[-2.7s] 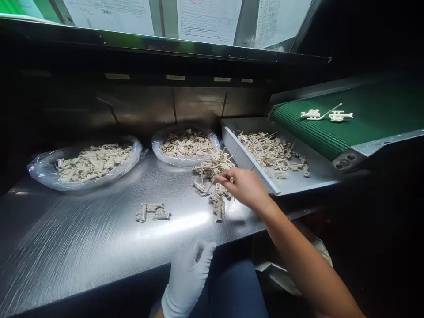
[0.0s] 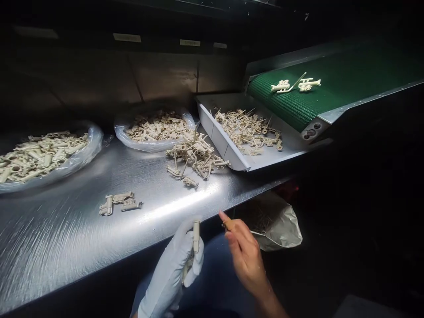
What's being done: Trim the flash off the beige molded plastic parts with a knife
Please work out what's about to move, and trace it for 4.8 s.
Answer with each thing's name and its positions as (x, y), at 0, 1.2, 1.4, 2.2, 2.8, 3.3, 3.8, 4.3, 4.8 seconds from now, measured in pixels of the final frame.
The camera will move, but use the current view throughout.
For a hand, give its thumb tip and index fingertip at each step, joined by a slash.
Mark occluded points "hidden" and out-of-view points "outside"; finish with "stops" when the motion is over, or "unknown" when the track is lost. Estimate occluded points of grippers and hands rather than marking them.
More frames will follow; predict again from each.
white-handled trimming knife: (226, 226) (209, 232) (199, 243) hidden hidden (196, 241) (193, 240) (191, 240) (205, 244)
beige molded plastic part: (196, 237) (190, 236) (195, 241) (191, 241) (190, 247) (184, 258) (185, 259) (180, 239) (179, 251)
left hand: (194, 227)/(201, 244) (192, 231)/(197, 250) (197, 237)/(199, 259) (190, 242)/(192, 257) (190, 247)/(193, 260) (189, 239)/(183, 277) (199, 254)/(185, 274) (183, 233)/(191, 264) (183, 246)/(182, 266)
right hand: (229, 233)/(221, 212) (206, 241)/(198, 211) (202, 246)/(191, 219) (200, 242)/(192, 220) (197, 247)/(189, 220) (196, 250)/(187, 220) (194, 249)/(183, 227) (199, 240)/(184, 229) (196, 246)/(192, 237)

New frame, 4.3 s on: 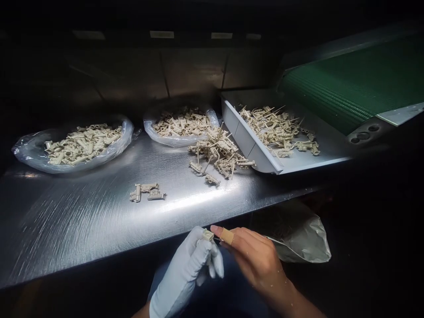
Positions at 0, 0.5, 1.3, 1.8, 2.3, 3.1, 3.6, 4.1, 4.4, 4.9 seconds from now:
white-handled trimming knife: (220, 239) (234, 246) (229, 248) (230, 247) (228, 248) (230, 247) (225, 245) (261, 230) (251, 232) (236, 236)
beige molded plastic part: (207, 237) (207, 248) (206, 251) (206, 252) (208, 254) (204, 251) (205, 244) (204, 249) (205, 247) (218, 254)
left hand: (212, 231)/(218, 263) (211, 244)/(209, 264) (209, 247)/(211, 265) (209, 247)/(211, 265) (211, 253)/(214, 268) (207, 249)/(212, 263) (206, 239)/(209, 262) (212, 241)/(207, 260) (212, 240)/(209, 262) (224, 243)/(224, 257)
right hand: (228, 241)/(213, 228) (225, 247)/(220, 237) (223, 251)/(231, 250) (224, 250)/(232, 250) (222, 252)/(230, 251) (223, 247)/(228, 247) (221, 247)/(225, 247) (243, 236)/(224, 244) (230, 239)/(222, 228) (224, 238)/(217, 219)

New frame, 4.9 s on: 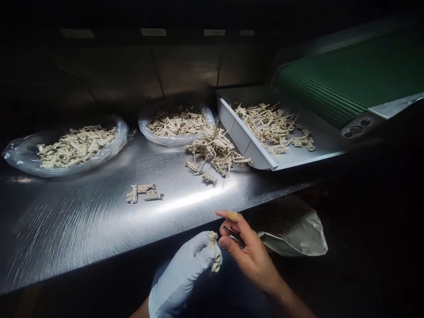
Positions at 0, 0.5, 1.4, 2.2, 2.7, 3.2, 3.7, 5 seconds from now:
white-handled trimming knife: (233, 233) hidden hidden (237, 238) (263, 233) (276, 238) (260, 233) (236, 237)
beige molded plastic part: (215, 251) (204, 243) (204, 247) (208, 248) (203, 245) (205, 245) (204, 244) (212, 245)
left hand: (220, 241)/(221, 254) (209, 241)/(212, 245) (213, 246)/(213, 256) (215, 246)/(217, 250) (207, 245)/(214, 251) (206, 244)/(211, 254) (201, 244)/(212, 239) (211, 242)/(220, 251)
right hand: (221, 236)/(213, 217) (219, 243)/(213, 217) (219, 249)/(210, 225) (220, 242)/(213, 238) (226, 240)/(217, 222) (229, 243)/(231, 257) (231, 233)/(236, 242) (220, 238)/(223, 237)

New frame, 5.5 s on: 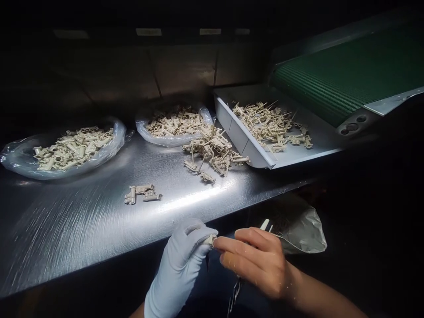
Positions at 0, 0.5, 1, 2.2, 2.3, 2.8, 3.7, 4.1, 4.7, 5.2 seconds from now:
white-handled trimming knife: (252, 256) (244, 251) (223, 254) hidden hidden (215, 232) hidden hidden (238, 234) hidden
beige molded plastic part: (208, 240) (165, 203) (138, 194) stops
beige molded plastic part: hidden hidden (197, 251) (204, 233) (205, 233) (207, 241) (211, 242) (207, 239) (206, 244) (208, 246)
left hand: (208, 241)/(218, 237) (165, 208)/(173, 197) (191, 232)/(198, 206) (209, 222)/(211, 251) (210, 222)/(212, 252) (209, 232)/(214, 250) (215, 232)/(213, 265) (212, 239)/(210, 255) (207, 243)/(210, 255) (209, 247)/(212, 258)
right hand: (231, 258)/(223, 262) (214, 253)/(223, 258) (196, 257)/(196, 248) (211, 246)/(203, 222) (211, 248)/(203, 218) (220, 240)/(208, 216) (216, 243)/(205, 221) (217, 239)/(210, 215) (215, 241)/(209, 215) (218, 248)/(209, 216)

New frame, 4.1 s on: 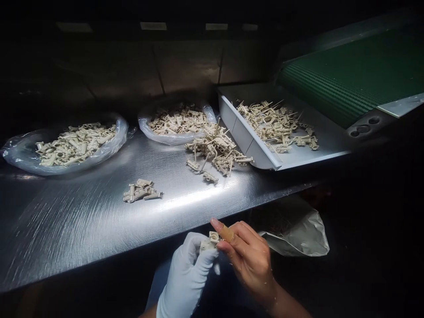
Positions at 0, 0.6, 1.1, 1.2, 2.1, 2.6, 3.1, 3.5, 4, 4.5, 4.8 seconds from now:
white-handled trimming knife: hidden (243, 237) hidden hidden hidden (255, 228) (274, 231) (271, 233) (238, 237) (240, 243) (219, 237)
beige molded plastic part: (209, 241) (208, 246) (210, 248) (209, 247) (206, 255) (196, 242) (201, 245) (203, 253) (197, 251) (200, 260) (194, 247)
left hand: (215, 241)/(212, 257) (209, 245)/(212, 258) (212, 249)/(214, 260) (212, 248)/(212, 261) (215, 249)/(204, 273) (203, 238)/(207, 238) (204, 243)/(208, 238) (199, 246)/(205, 241) (203, 248)/(205, 260) (210, 258)/(207, 269) (199, 243)/(204, 257)
right hand: (220, 242)/(214, 217) (219, 244)/(213, 217) (221, 251)/(213, 218) (221, 250)/(211, 220) (218, 249)/(205, 228) (225, 235)/(213, 215) (229, 239)/(228, 250) (223, 234)/(235, 252) (222, 238)/(224, 242) (222, 248)/(227, 254) (222, 241)/(212, 237)

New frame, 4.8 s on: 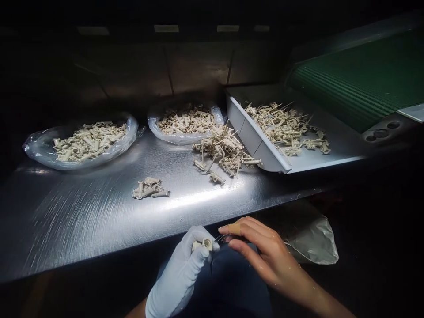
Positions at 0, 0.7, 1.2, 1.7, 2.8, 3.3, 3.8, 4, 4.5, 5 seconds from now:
white-handled trimming knife: (229, 238) (229, 242) (238, 246) (240, 242) (248, 250) (226, 234) (223, 239) (223, 239) (245, 242) (242, 242)
beige molded plastic part: (203, 246) (205, 246) (206, 248) (204, 246) (216, 253) (205, 238) (207, 240) (206, 242) (209, 244) (211, 245)
left hand: (208, 242)/(213, 256) (208, 238)/(213, 254) (210, 244)/(214, 258) (208, 238)/(210, 254) (214, 240)/(217, 235) (212, 237)/(210, 236) (213, 239)/(216, 247) (212, 239)/(216, 245) (215, 241)/(218, 251) (216, 243)/(220, 254)
right hand: (231, 241)/(221, 237) (226, 243)/(226, 238) (225, 244)/(231, 249) (224, 242)/(230, 245) (221, 247)/(212, 235) (235, 234)/(222, 231) (223, 241)/(214, 218) (223, 242)/(215, 216) (224, 244)/(215, 218) (224, 247)/(213, 220)

